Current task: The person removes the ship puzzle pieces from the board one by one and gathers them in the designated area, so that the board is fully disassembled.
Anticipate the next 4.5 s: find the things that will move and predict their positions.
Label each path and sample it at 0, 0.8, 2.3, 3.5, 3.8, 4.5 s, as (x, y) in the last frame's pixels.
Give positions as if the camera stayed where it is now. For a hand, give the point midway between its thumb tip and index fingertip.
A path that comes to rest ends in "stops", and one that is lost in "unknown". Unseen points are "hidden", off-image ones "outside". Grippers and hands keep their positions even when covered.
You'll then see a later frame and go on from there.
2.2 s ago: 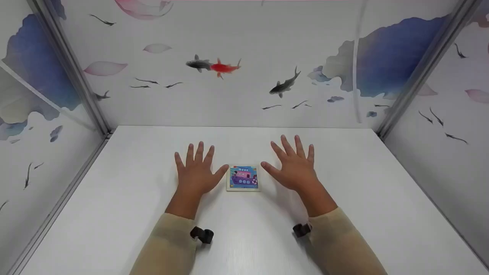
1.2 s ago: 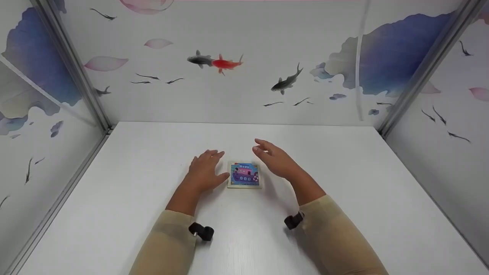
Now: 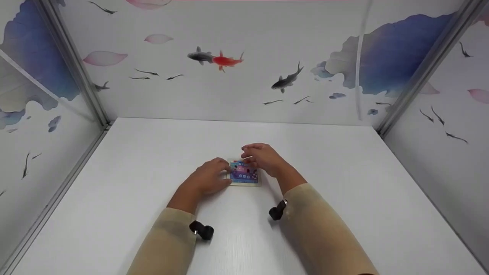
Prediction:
light blue puzzle piece with dark and pink marks: (235, 164) (235, 164) (234, 164) (243, 161) (254, 158) (274, 158)
right hand: (247, 151) (243, 156) (241, 162) (249, 155) (261, 155) (280, 154)

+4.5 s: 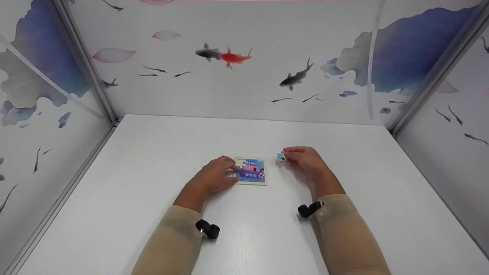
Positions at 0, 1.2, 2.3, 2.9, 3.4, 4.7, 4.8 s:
right hand: (288, 153) (288, 154) (288, 153) (274, 153) (258, 155) (250, 165) (250, 165)

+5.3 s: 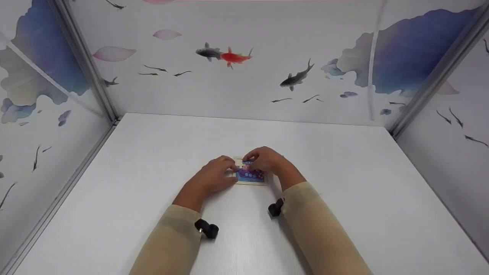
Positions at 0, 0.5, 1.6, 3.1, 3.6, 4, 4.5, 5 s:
blue and pink puzzle piece with ship windows: (248, 163) (249, 162) (253, 154) (299, 158) stops
right hand: (249, 165) (250, 163) (260, 153) (309, 157) (309, 157) (311, 157) (312, 156) (303, 151)

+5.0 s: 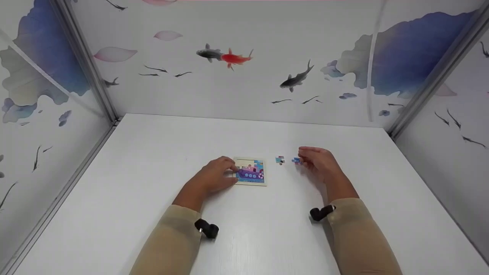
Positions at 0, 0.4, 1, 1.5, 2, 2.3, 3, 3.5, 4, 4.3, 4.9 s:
right hand: (302, 151) (283, 154) (260, 153) (261, 159) (259, 167) (258, 168) (257, 169) (257, 168) (261, 162) (265, 158) (264, 158)

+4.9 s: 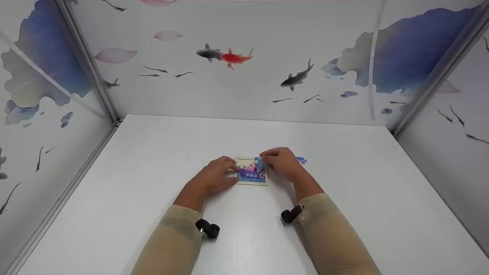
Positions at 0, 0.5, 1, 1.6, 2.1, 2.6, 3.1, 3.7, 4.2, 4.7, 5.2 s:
sky blue corner puzzle piece: (259, 163) (275, 152) (311, 153) (321, 162) stops
right hand: (265, 157) (281, 149) (317, 149) (327, 158) (327, 159) (327, 159) (327, 158) (327, 155) (307, 152) (274, 157) (253, 159)

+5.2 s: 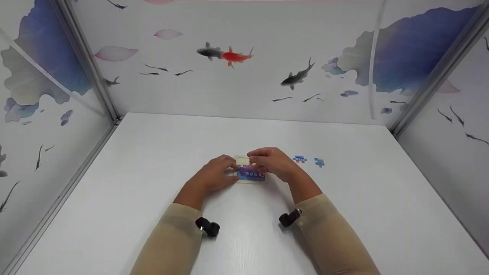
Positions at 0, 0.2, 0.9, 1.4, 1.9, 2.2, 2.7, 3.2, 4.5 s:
pink and purple ship puzzle piece: (245, 169) (245, 169) (245, 169) (245, 169) (244, 169) (244, 168) (244, 168) (244, 167) (257, 166)
right hand: (253, 158) (250, 157) (253, 163) (250, 166) (250, 167) (251, 165) (252, 167) (252, 167) (270, 160)

